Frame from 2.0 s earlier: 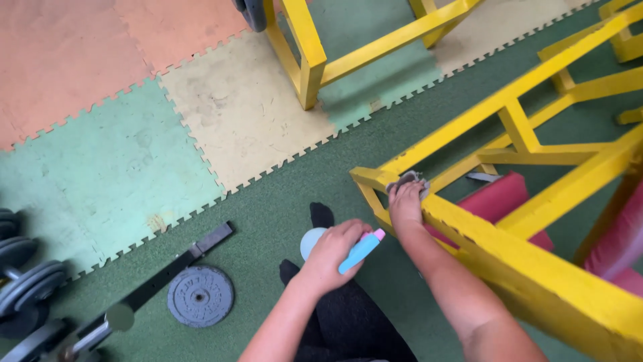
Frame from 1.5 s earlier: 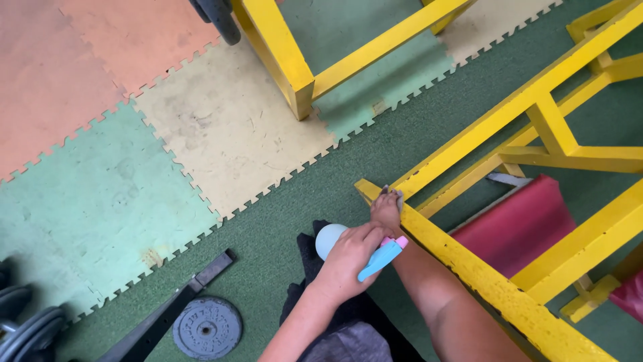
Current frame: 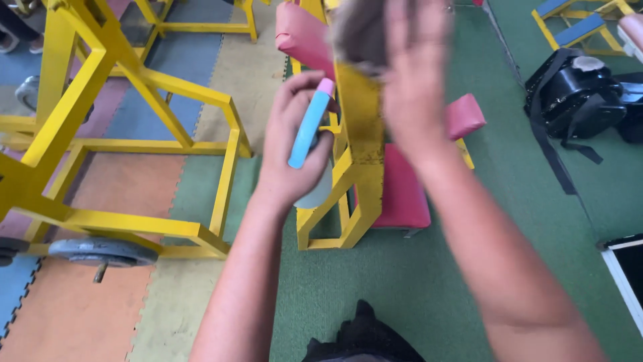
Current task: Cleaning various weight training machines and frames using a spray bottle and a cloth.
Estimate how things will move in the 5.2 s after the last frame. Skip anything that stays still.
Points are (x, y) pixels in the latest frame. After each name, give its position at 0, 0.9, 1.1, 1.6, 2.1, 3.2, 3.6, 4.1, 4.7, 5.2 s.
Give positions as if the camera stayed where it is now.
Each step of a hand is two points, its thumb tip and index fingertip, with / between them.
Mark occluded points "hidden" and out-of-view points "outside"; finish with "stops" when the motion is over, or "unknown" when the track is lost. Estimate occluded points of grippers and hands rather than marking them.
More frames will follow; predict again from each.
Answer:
spray bottle with blue and pink nozzle: (306, 146) (358, 92) (365, 82) (411, 113) (439, 179) (344, 231) (318, 230) (348, 297) outside outside
gray-brown cleaning cloth: (360, 35) (404, 50) (396, 92) (501, 100) (549, 128) (505, 94) (417, 190) (392, 281) outside outside
left hand: (322, 132)/(331, 98) (378, 78)/(392, 50) (384, 63)/(406, 29) (434, 104)/(470, 67) (471, 178)/(501, 143) (368, 228)/(396, 212) (336, 228)/(357, 217) (367, 304)/(392, 304) outside outside
right hand: (389, 60)/(390, 8) (389, 89)/(415, 39) (390, 129)/(417, 90) (465, 134)/(480, 88) (514, 175)/(534, 125) (438, 65)/outside (394, 203)/(403, 177) (415, 272)/(401, 254) outside/(414, 341) outside

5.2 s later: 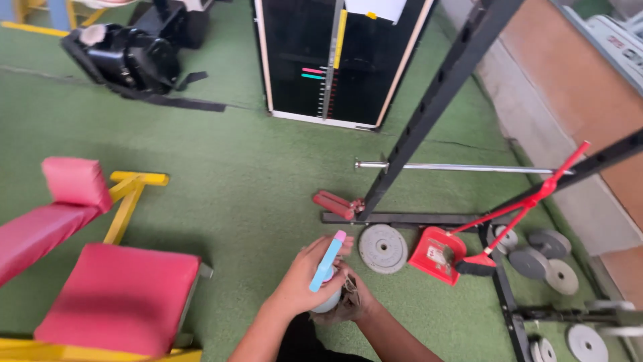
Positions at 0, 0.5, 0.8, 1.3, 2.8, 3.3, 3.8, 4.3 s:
spray bottle with blue and pink nozzle: (325, 275) (346, 245) (352, 217) (388, 144) (463, 72) (463, 76) (461, 71) (458, 74)
gray-brown cleaning cloth: (344, 300) (379, 237) (378, 200) (435, 139) outside (525, 7) (524, 9) (540, 45)
left hand: (343, 273)/(348, 240) (362, 244)/(367, 222) (361, 217)/(366, 206) (402, 143)/(412, 129) (477, 61)/(476, 18) (478, 63)/(478, 20) (471, 65)/(479, 11) (468, 75)/(493, 18)
right hand: (334, 264)/(317, 269) (392, 224)/(374, 217) (395, 198)/(382, 198) (454, 128)/(442, 128) (532, 7)/outside (524, 40)/(537, 17) (510, 26)/(528, 8) (505, 64)/(505, 62)

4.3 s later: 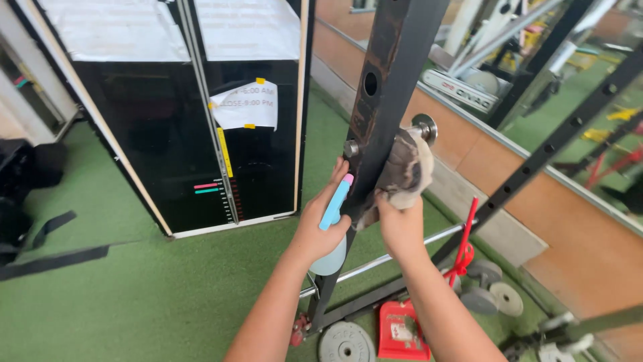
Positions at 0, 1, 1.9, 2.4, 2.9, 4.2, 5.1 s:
spray bottle with blue and pink nozzle: (330, 223) (332, 241) (328, 264) (334, 261) (339, 264) (309, 268) (289, 305)
gray-brown cleaning cloth: (404, 171) (378, 200) (346, 273) (364, 205) (351, 263) (352, 242) (370, 185)
left hand: (341, 219)/(348, 163) (346, 236)/(354, 195) (339, 258)/(342, 215) (342, 256)/(332, 212) (345, 260)/(341, 217) (321, 267)/(327, 223) (300, 299)/(309, 281)
right hand: (377, 193)/(378, 186) (359, 223)/(379, 198) (347, 274)/(351, 259) (369, 197)/(355, 192) (354, 246)/(345, 250) (369, 237)/(354, 232) (364, 215)/(361, 187)

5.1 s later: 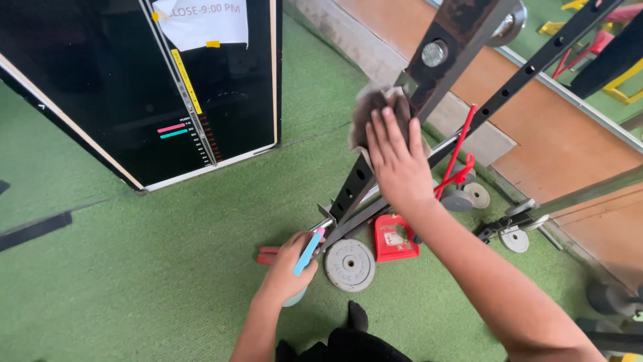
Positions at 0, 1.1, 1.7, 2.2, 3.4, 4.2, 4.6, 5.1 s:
spray bottle with blue and pink nozzle: (301, 266) (335, 262) (327, 269) (325, 262) (320, 187) (295, 204) (280, 195) (283, 192)
gray-brown cleaning cloth: (380, 119) (381, 160) (393, 223) (387, 169) (362, 198) (324, 220) (325, 194) (395, 160)
left hand: (313, 258)/(319, 238) (340, 257)/(340, 234) (337, 268)/(333, 245) (334, 259)/(335, 235) (329, 188)/(335, 174) (297, 209)/(306, 210) (290, 205)/(300, 199) (292, 198)/(306, 192)
right hand: (375, 156)/(369, 122) (372, 193)/(363, 164) (393, 206)/(389, 209) (399, 167)/(388, 162) (376, 177)/(358, 179) (331, 225)/(338, 218) (326, 205)/(336, 195) (357, 170)/(368, 148)

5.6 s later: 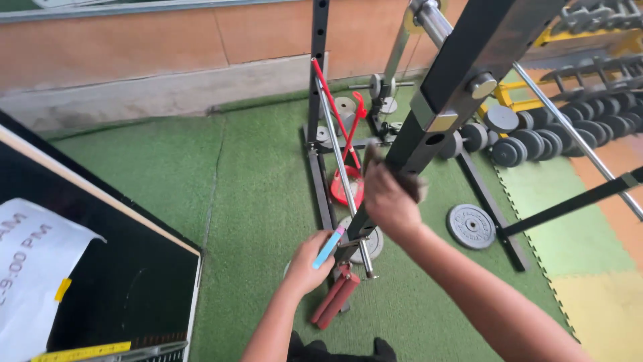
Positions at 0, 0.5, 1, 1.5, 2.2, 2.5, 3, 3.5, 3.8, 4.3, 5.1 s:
spray bottle with blue and pink nozzle: (321, 256) (286, 273) (280, 269) (275, 285) (335, 284) (347, 291) (355, 293) (361, 300) (361, 298) (363, 285) (367, 286)
gray-brown cleaning cloth: (394, 176) (348, 218) (364, 173) (350, 257) (355, 257) (376, 261) (361, 254) (355, 259) (382, 260) (418, 176) (380, 213)
left hand: (329, 254)/(333, 235) (297, 270)/(307, 251) (289, 266)/(299, 250) (282, 284)/(293, 267) (345, 281)/(349, 262) (356, 288)/(357, 269) (362, 288)/(362, 267) (367, 295)/(367, 273) (368, 296)/(366, 274) (371, 283)/(372, 263) (374, 285)/(380, 268)
right hand: (378, 199)/(374, 171) (344, 226)/(346, 209) (345, 196)/(344, 165) (344, 270)/(332, 258) (366, 275)/(350, 264) (387, 274)/(372, 270) (368, 268)/(354, 265) (361, 276)/(349, 264) (380, 263)/(368, 260) (414, 199)/(424, 162) (412, 212)/(397, 206)

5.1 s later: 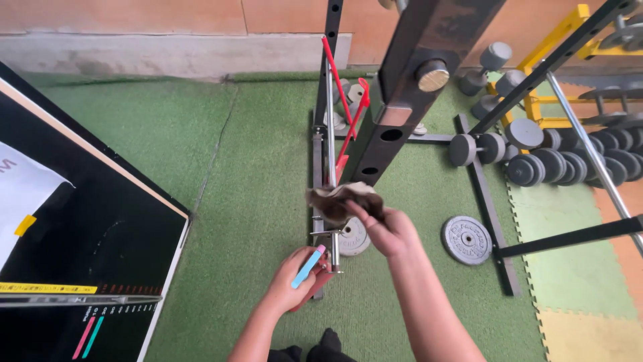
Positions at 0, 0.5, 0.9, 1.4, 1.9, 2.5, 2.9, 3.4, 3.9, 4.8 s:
spray bottle with blue and pink nozzle: (303, 274) (267, 286) (284, 304) (371, 317) (421, 336) (428, 253) (421, 176) (385, 188) (368, 194) (370, 198)
gray-brown cleaning cloth: (344, 202) (339, 252) (343, 291) (417, 306) (472, 326) (474, 240) (449, 156) (347, 153) (320, 175) (305, 189)
left hand: (311, 274)/(322, 257) (280, 289)/(290, 277) (294, 315)/(292, 308) (381, 322)/(382, 311) (427, 350)/(428, 335) (434, 262)/(439, 251) (427, 179)/(427, 163) (384, 182)/(370, 170) (368, 189)/(352, 183) (368, 192)/(350, 190)
right hand: (377, 206)/(364, 197) (362, 260)/(360, 240) (342, 304)/(349, 286) (435, 314)/(416, 296) (486, 324)/(463, 310) (488, 237)/(464, 230) (460, 150)/(439, 152) (366, 161)/(348, 155) (332, 170)/(319, 174) (325, 193)/(303, 186)

